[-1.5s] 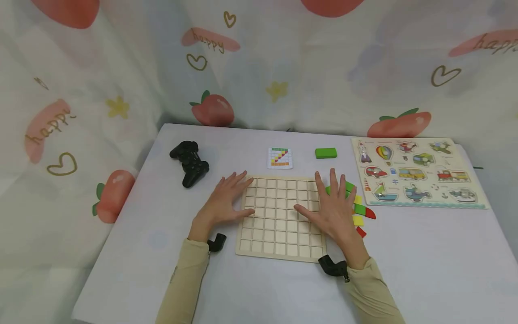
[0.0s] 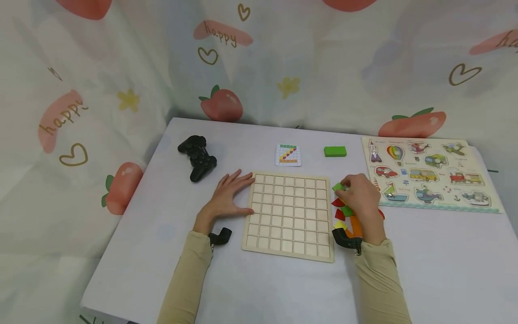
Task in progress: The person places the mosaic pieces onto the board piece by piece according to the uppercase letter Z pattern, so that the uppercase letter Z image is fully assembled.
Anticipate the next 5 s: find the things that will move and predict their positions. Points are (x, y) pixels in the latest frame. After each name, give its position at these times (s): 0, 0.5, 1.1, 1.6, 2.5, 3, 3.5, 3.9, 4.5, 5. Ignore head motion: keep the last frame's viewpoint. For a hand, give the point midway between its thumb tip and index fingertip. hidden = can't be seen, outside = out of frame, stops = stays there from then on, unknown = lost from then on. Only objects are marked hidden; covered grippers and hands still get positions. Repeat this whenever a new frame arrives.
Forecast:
green square tile: (338, 187) (300, 174) (270, 180) stops
green square tile: (358, 186) (358, 186) (358, 186) (358, 186) (358, 186) (358, 186) (352, 181) (320, 172) (281, 181) (279, 180)
right hand: (348, 188) (311, 172) (280, 178) (278, 178) (371, 183) (371, 188) (365, 181) (332, 172) (293, 180) (292, 180)

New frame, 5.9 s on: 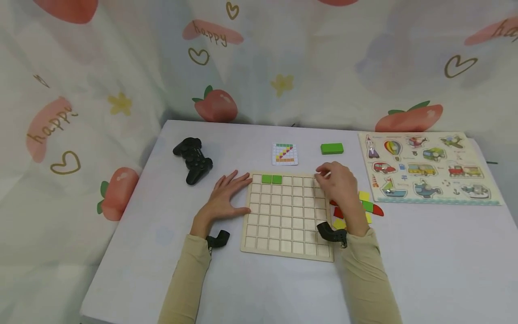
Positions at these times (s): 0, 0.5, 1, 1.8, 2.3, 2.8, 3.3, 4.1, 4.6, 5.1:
green square tile: (349, 191) (349, 191) (343, 185) (288, 181) stops
green square tile: (345, 209) (345, 209) (345, 209) (345, 209) (345, 209) (345, 209) (345, 209) (344, 208) (345, 208) (334, 197)
right hand: (325, 174) (357, 192) (350, 185) (299, 178) (297, 178) (296, 181) (319, 175) (352, 208) (353, 209) (342, 194)

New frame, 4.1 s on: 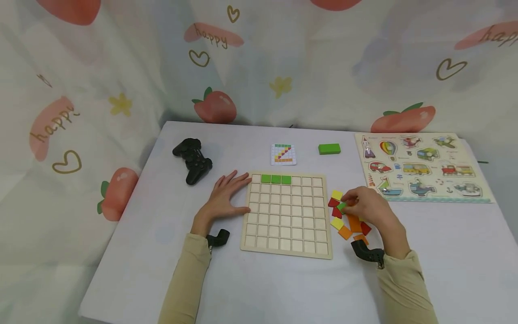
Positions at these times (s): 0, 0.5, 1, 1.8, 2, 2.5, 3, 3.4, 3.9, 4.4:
green square tile: (342, 206) (342, 206) (332, 195) (295, 181) stops
green square tile: (364, 205) (364, 205) (364, 205) (364, 205) (364, 205) (364, 205) (364, 205) (365, 204) (355, 204) (328, 182)
right hand: (349, 206) (351, 207) (340, 192) (306, 178) (306, 179) (322, 174) (371, 194) (374, 205) (365, 203) (341, 182)

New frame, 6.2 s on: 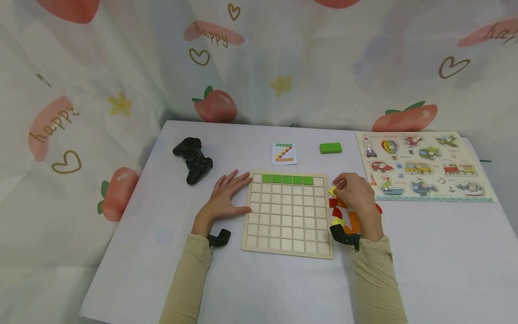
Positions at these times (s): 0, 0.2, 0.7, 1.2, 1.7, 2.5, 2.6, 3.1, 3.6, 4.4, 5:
yellow square tile: (333, 191) (334, 191) (332, 181) (297, 190) stops
yellow square tile: (361, 194) (361, 194) (361, 194) (361, 194) (361, 194) (360, 193) (360, 193) (353, 193) (293, 193) (287, 199) (287, 199)
right hand: (342, 188) (343, 191) (341, 180) (308, 188) (307, 187) (370, 191) (369, 193) (361, 191) (305, 191) (294, 198) (346, 200)

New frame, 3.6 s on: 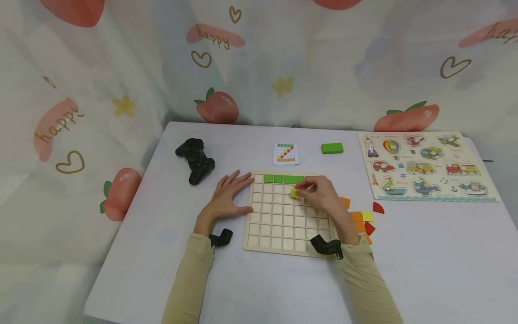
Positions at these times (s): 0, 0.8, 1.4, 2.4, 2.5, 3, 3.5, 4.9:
yellow square tile: (367, 216) (367, 216) hidden (351, 205) (328, 203) (279, 210) stops
right hand: (306, 190) (295, 198) (347, 200) (358, 203) (339, 202) (289, 207) (285, 209) (352, 229)

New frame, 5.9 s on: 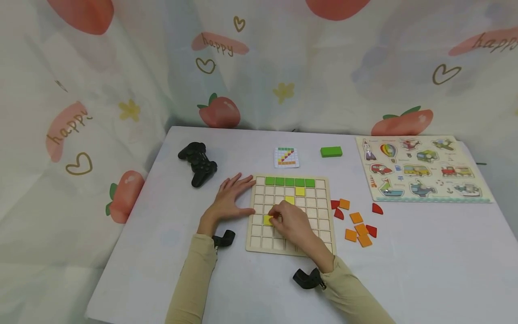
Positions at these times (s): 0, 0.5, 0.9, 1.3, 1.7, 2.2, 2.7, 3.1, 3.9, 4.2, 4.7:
red quarter-circle tile: (335, 204) (335, 204) (335, 204) (335, 204) (336, 203) (320, 191) (309, 191) stops
red quarter-circle tile: (338, 214) (338, 214) (338, 214) (338, 214) (338, 214) (338, 214) (338, 214) (338, 214) (338, 197) (338, 196) (300, 201)
right hand: (279, 218) (282, 208) (338, 193) (342, 201) (342, 205) (328, 190) (317, 190) (329, 191) (342, 200) (343, 197) (311, 197)

